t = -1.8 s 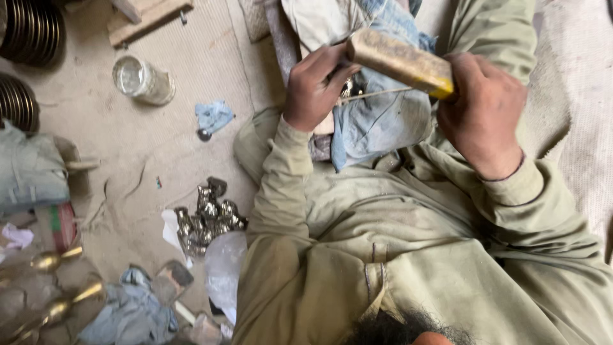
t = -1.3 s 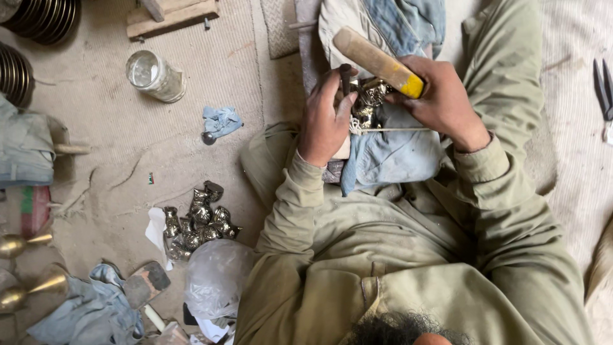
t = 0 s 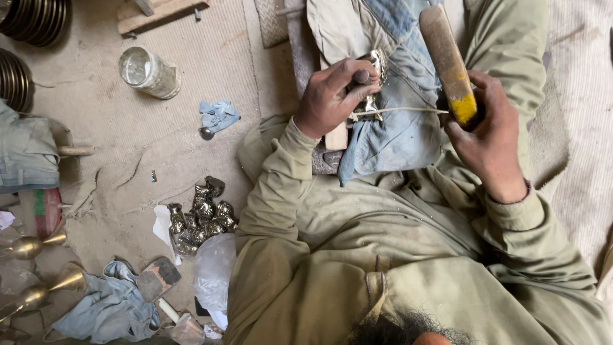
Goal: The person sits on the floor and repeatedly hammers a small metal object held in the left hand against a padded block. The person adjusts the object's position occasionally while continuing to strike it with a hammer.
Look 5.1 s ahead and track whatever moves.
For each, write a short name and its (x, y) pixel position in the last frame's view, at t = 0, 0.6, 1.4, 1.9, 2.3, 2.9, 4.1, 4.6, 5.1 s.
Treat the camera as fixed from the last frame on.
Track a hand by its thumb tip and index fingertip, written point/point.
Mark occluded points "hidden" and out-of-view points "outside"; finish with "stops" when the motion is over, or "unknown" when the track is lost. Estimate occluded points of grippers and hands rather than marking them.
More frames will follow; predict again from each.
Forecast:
wooden mallet stick with yellow handle: (450, 69) (444, 106) (428, 105) (433, 110) (429, 100) (432, 94) (420, 116) (459, 134) (401, 50)
small steel punch: (362, 78) (370, 86) (370, 86) (370, 86) hidden hidden (330, 97) (331, 72) (333, 72)
left hand: (378, 88)/(371, 68) (369, 84)/(374, 73) (371, 88)/(373, 76) (367, 81)/(375, 75) (373, 86)/(379, 73) (374, 87)/(381, 71) (359, 92)/(353, 79) (353, 82)/(340, 64) (352, 76)/(331, 66)
right hand: (448, 117)/(463, 79) (479, 112)/(478, 89) (477, 104)/(476, 87) (475, 98)/(475, 89) (478, 93)/(476, 86) (487, 99)/(477, 87) (456, 110)/(453, 90) (385, 124)/(396, 111) (473, 48)/(440, 17)

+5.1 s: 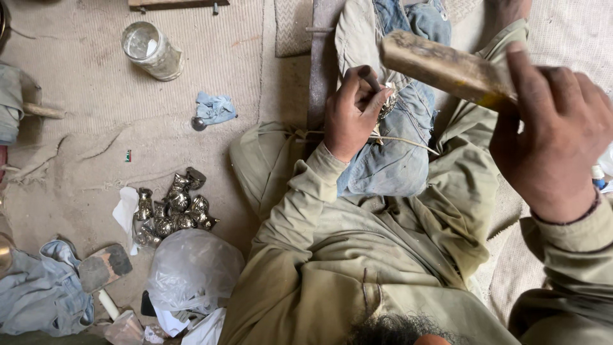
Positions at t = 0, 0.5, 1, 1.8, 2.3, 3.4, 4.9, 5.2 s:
wooden mallet stick with yellow handle: (458, 74) (425, 62) (437, 74) (434, 76) (426, 59) (406, 57) (403, 71) (416, 74)
left hand: (389, 90)/(372, 75) (389, 88)/(374, 69) (394, 88)/(378, 80) (396, 92)/(382, 77) (382, 93)/(366, 82) (386, 90)/(370, 78) (387, 90)/(377, 88) (385, 92)/(378, 88)
right hand: (523, 87)/(506, 53) (504, 79)/(475, 50) (513, 82)/(494, 56) (500, 81)/(485, 62) (486, 65)/(461, 41) (485, 88)/(461, 52) (510, 106)/(468, 60) (504, 105)/(468, 67)

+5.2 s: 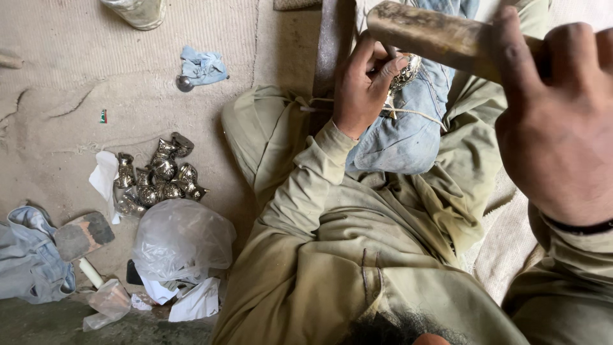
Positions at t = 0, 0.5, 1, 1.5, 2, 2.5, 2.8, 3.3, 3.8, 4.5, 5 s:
wooden mallet stick with yellow handle: (450, 42) (466, 39) (393, 32) (520, 127) (521, 89) (507, 80) (496, 79) (514, 79) (492, 86) (494, 93) (468, 75)
small steel punch: (391, 52) (372, 49) (384, 57) (396, 64) (416, 57) (415, 56) (413, 62) (421, 58) (421, 66) (397, 67) (382, 68)
left hand: (402, 62)/(392, 56) (399, 60)/(380, 47) (397, 58)/(380, 43) (409, 73)/(403, 53) (422, 74)/(424, 45) (422, 74)/(422, 44) (420, 75)/(425, 46) (423, 75)/(432, 43) (425, 77)/(438, 44) (420, 80)/(420, 53) (405, 78)/(391, 68)
right hand: (545, 88)/(517, 38) (541, 68)/(521, 30) (507, 66)/(487, 32) (437, 98)/(454, 94) (582, 95)/(583, 86) (559, 99)/(556, 102) (556, 103)/(553, 110) (555, 116)/(551, 113) (557, 119)/(555, 101) (544, 120)/(546, 102) (515, 112)/(508, 72)

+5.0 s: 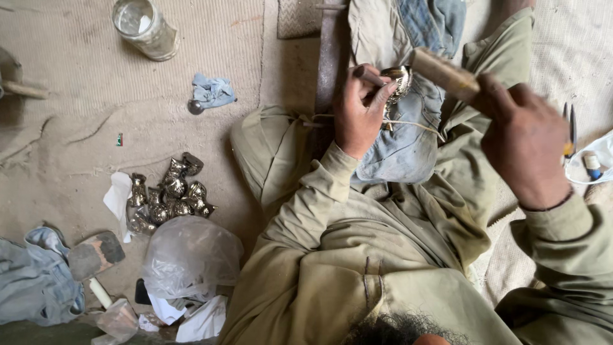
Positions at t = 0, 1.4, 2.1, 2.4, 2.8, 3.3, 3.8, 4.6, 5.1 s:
wooden mallet stick with yellow handle: (452, 80) (423, 80) (418, 90) (438, 109) (446, 126) (498, 129) (483, 124) (484, 121) (515, 143)
small steel punch: (372, 78) hidden hidden hidden (376, 86) (453, 82) (448, 85) (444, 85) (443, 92)
left hand: (393, 86)/(380, 78) (392, 87)/(383, 73) (389, 87)/(383, 77) (391, 94)/(386, 77) (393, 93)/(386, 79) (440, 94)/(466, 70) (437, 91)/(465, 75) (430, 93)/(464, 74) (428, 90)/(464, 78)
right hand: (502, 111)/(488, 74) (476, 97)/(474, 55) (494, 101)/(486, 69) (485, 95)/(477, 59) (520, 130)/(526, 90) (471, 150)/(494, 154) (495, 132)/(506, 130) (501, 132)/(506, 130) (504, 133)/(517, 122)

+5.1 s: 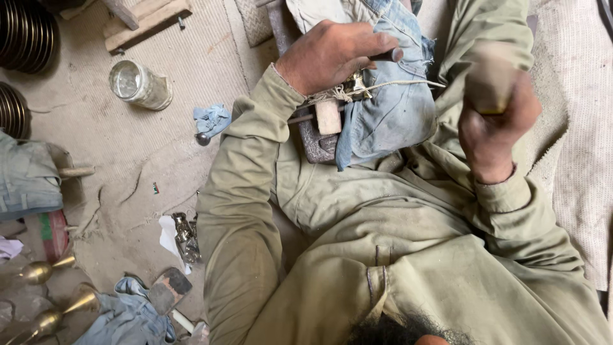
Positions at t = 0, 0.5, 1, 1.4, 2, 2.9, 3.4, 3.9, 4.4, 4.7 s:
wooden mallet stick with yellow handle: (491, 80) (556, 80) (544, 57) outside outside (344, 31) (339, 37) outside (405, 6) outside
small steel punch: (388, 56) (386, 39) (227, 30) (260, 71) (252, 76) (295, 87) (323, 63) (338, 61) (350, 54) (351, 52)
small engraved brass vase: (358, 80) (358, 80) (358, 80) (358, 80) (358, 80) (335, 81) (348, 76) (364, 62) stops
left hand: (375, 58)/(401, 34) (379, 56)/(396, 25) (249, 27)/(228, 16) (274, 72)/(261, 65) (265, 74)/(252, 67) (308, 86)/(299, 73) (330, 68)/(320, 52) (349, 64)/(338, 54) (366, 67)/(347, 36) (366, 66)/(349, 32)
right hand: (477, 73)/(484, 56) (490, 65)/(514, 61) (491, 83)/(510, 74) (547, 88)/(574, 76) (584, 29)/outside (343, 79)/(344, 48) (354, 64)/(353, 46) (400, 34)/outside outside outside

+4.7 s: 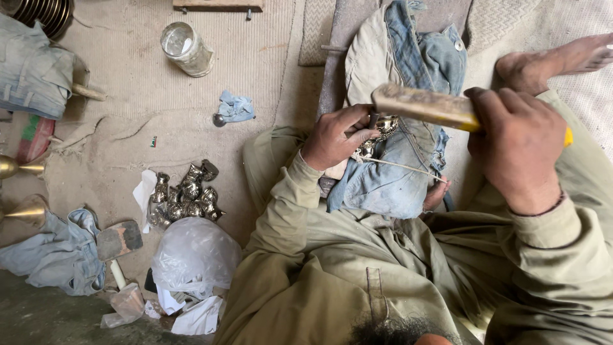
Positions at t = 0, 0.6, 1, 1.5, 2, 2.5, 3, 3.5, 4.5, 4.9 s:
wooden mallet stick with yellow handle: (431, 108) (449, 99) (467, 96) (439, 104) (452, 97) (438, 85) (455, 83) (443, 90) (424, 85) (427, 94)
small steel punch: (372, 120) (374, 116) (375, 116) (368, 111) (355, 109) (375, 102) (374, 103) (367, 100) stops
left hand: (378, 135)/(377, 106) (378, 133)/(377, 106) (376, 134)/(376, 108) (376, 128)/(373, 105) (370, 122)/(363, 102) (379, 123)/(378, 95) (379, 123)/(376, 93) (376, 121)/(370, 99) stops
right hand: (480, 128)/(474, 101) (463, 116)/(473, 105) (458, 118)/(473, 118) (469, 119)/(465, 103) (467, 116)/(473, 94) (457, 121)/(461, 80) (470, 112)/(474, 69) (471, 117)/(463, 75) (467, 126)/(454, 69) (461, 124)/(448, 69)

